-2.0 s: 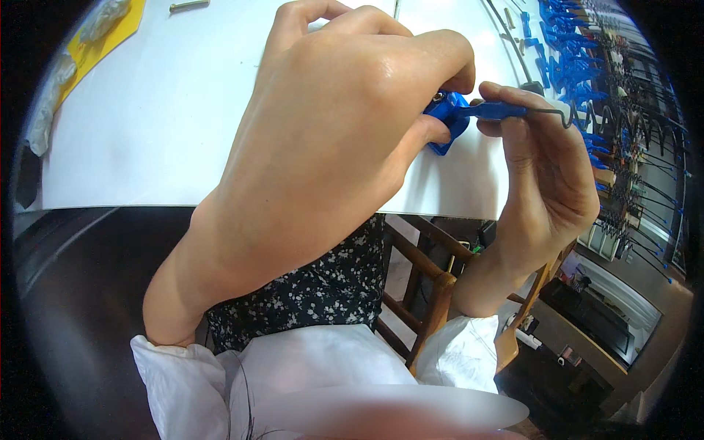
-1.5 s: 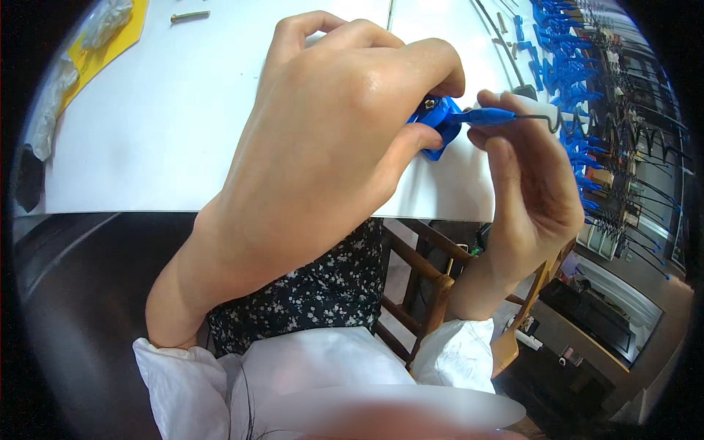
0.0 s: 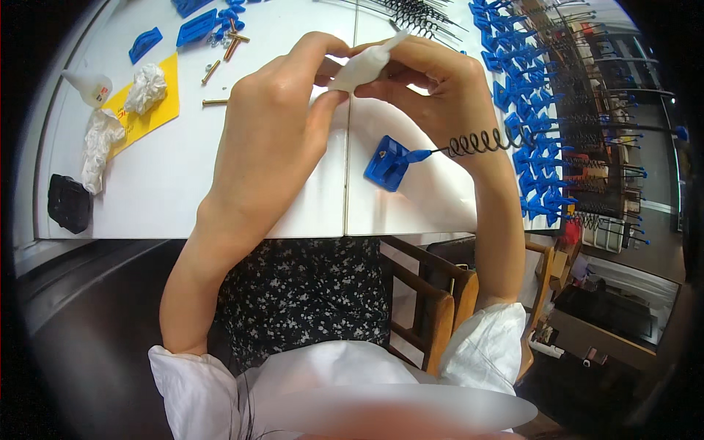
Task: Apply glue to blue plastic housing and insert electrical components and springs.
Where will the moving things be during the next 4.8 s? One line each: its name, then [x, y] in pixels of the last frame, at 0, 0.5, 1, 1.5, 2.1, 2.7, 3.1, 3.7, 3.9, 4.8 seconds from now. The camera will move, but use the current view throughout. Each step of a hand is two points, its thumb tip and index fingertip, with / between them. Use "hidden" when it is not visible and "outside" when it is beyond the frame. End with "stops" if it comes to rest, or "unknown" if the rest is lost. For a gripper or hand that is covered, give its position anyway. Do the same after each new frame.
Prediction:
black coiled antenna with blue base: [451, 147] [448, 143] [494, 166] [551, 239] [553, 246] [549, 190] [547, 179] [547, 181] [547, 186] [558, 209]
translucent white glue bottle: [363, 66] [277, 81] stops
left hand: [337, 89]/[344, 58] [259, 109]/[261, 78] [235, 149]/[220, 102] [248, 187]/[248, 163] [245, 183]/[249, 162] [235, 185]/[239, 159] [232, 186]/[234, 163] [221, 191]/[220, 165] [222, 195]/[223, 170] [304, 199]/[320, 179]
right hand: [378, 84]/[368, 55] [501, 179]/[512, 95] [518, 169]/[556, 133] [601, 263]/[609, 218] [584, 256]/[597, 236] [556, 194]/[569, 185] [557, 187]/[576, 174] [559, 206]/[583, 188] [560, 201]/[582, 185] [566, 217]/[584, 200]

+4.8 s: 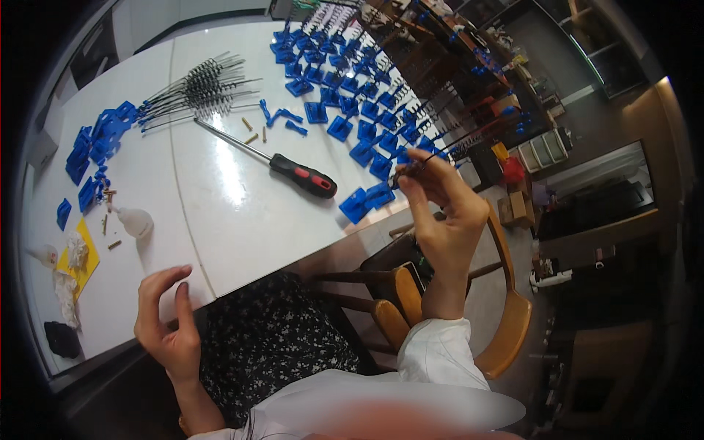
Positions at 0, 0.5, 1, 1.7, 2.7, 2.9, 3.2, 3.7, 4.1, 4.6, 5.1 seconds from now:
black coiled antenna with blue base: [400, 178] [302, 277] [291, 289] [289, 292] [394, 160] [392, 153] [381, 148] [391, 143] [391, 143] hidden hidden
translucent white glue bottle: [135, 221] [135, 221] [135, 221] [135, 221] [135, 221] [135, 221] [135, 221] [135, 221] [135, 221] [135, 221] [99, 225]
left hand: [179, 287]/[177, 272] [247, 173]/[253, 132] [221, 184]/[224, 156] [224, 201]/[236, 178] [185, 320]/[176, 320] [186, 339]/[177, 340] [176, 347]/[170, 348] [195, 344]/[200, 345] [160, 327]/[159, 325] [152, 246]/[114, 216] [112, 236]/[86, 213]
right hand: [406, 180]/[412, 153] [315, 268]/[302, 235] [302, 280]/[285, 246] [304, 281]/[279, 253] [404, 161]/[409, 140] [395, 153]/[401, 136] [388, 153]/[401, 132] [282, 352]/[289, 339] [246, 291]/[246, 278] [309, 189]/[301, 165] [303, 195]/[300, 162]

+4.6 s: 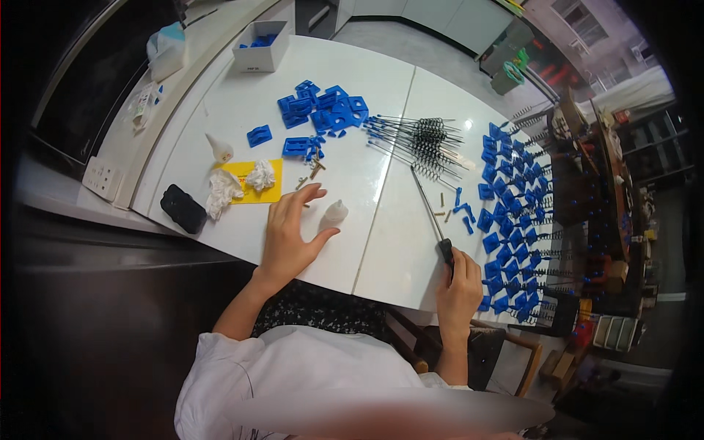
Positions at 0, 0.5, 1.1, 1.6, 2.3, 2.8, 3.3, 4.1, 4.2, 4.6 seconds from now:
translucent white glue bottle: [333, 216] [305, 187] [268, 145] stops
blue ridged plastic housing: [296, 146] [296, 146] [296, 146] [297, 149] [371, 215] [390, 226] [398, 223] [393, 219] stops
blue square plate with round hole: hidden hidden hidden hidden hidden hidden [357, 203] [339, 263] [335, 265] [300, 265]
left hand: [332, 228]/[321, 191] [306, 197]/[298, 169] [266, 156]/[257, 138] [262, 205]/[255, 187] [319, 186]/[320, 165] [341, 125]/[339, 121] [343, 196]/[350, 192] [321, 286]/[323, 245] [323, 287]/[327, 246] [295, 287]/[301, 248]
right hand: [449, 268]/[457, 251] [443, 268]/[457, 248] [418, 239]/[428, 216] [304, 161]/[300, 139] [372, 229]/[370, 209] [396, 236]/[393, 225] [397, 235]/[403, 217] [355, 272]/[357, 256] [353, 267]/[354, 252] [388, 247]/[397, 222]

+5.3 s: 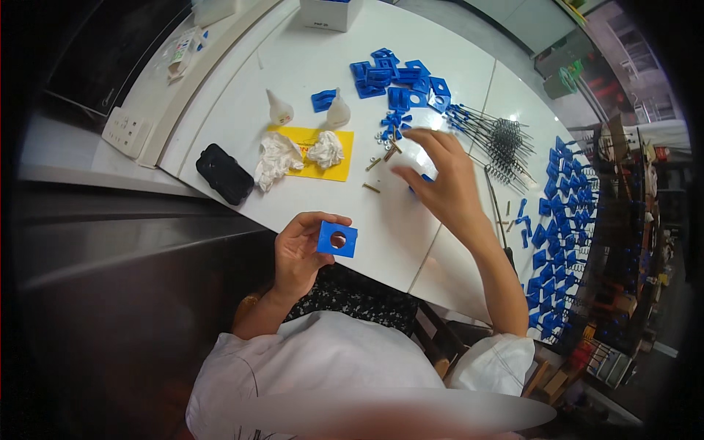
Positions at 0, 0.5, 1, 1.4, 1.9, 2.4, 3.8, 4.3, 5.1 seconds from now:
translucent white glue bottle: [338, 112] [366, 103] [489, 236] [495, 251] [507, 255] [512, 263] [521, 274] [511, 294] [505, 287]
blue square plate with round hole: [338, 240] [337, 240] [383, 257] [411, 266] [423, 263] [427, 265] stops
left hand: [335, 260]/[329, 217] [336, 260]/[328, 213] [378, 286]/[372, 231] [403, 297]/[401, 239] [417, 298]/[415, 238] [419, 301]/[418, 237] stops
right hand: [397, 171]/[405, 136] [364, 120]/[370, 98] [494, 250]/[499, 215] [503, 262]/[516, 227] [518, 266]/[534, 231] [520, 273]/[540, 239] [525, 284]/[549, 254] [512, 303]/[539, 276] [515, 298]/[535, 264]

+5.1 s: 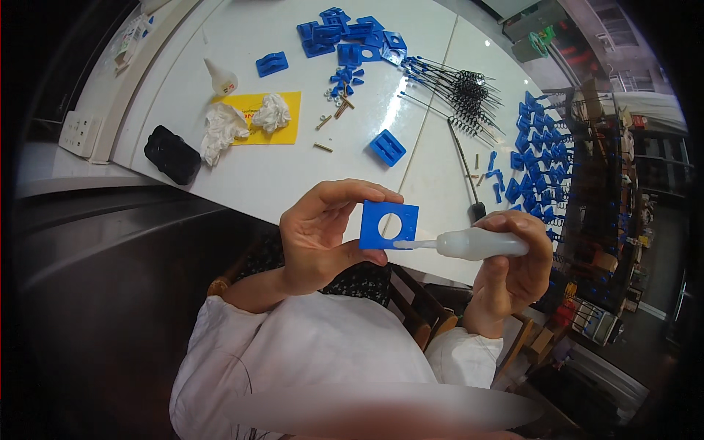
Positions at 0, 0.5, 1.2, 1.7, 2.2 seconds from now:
translucent white glue bottle: [479, 244] [468, 244] [477, 229] stops
right hand: [493, 256]/[512, 216] [469, 256]/[500, 221] [486, 241]/[514, 205] [473, 238]/[507, 204] [473, 240]/[508, 205]

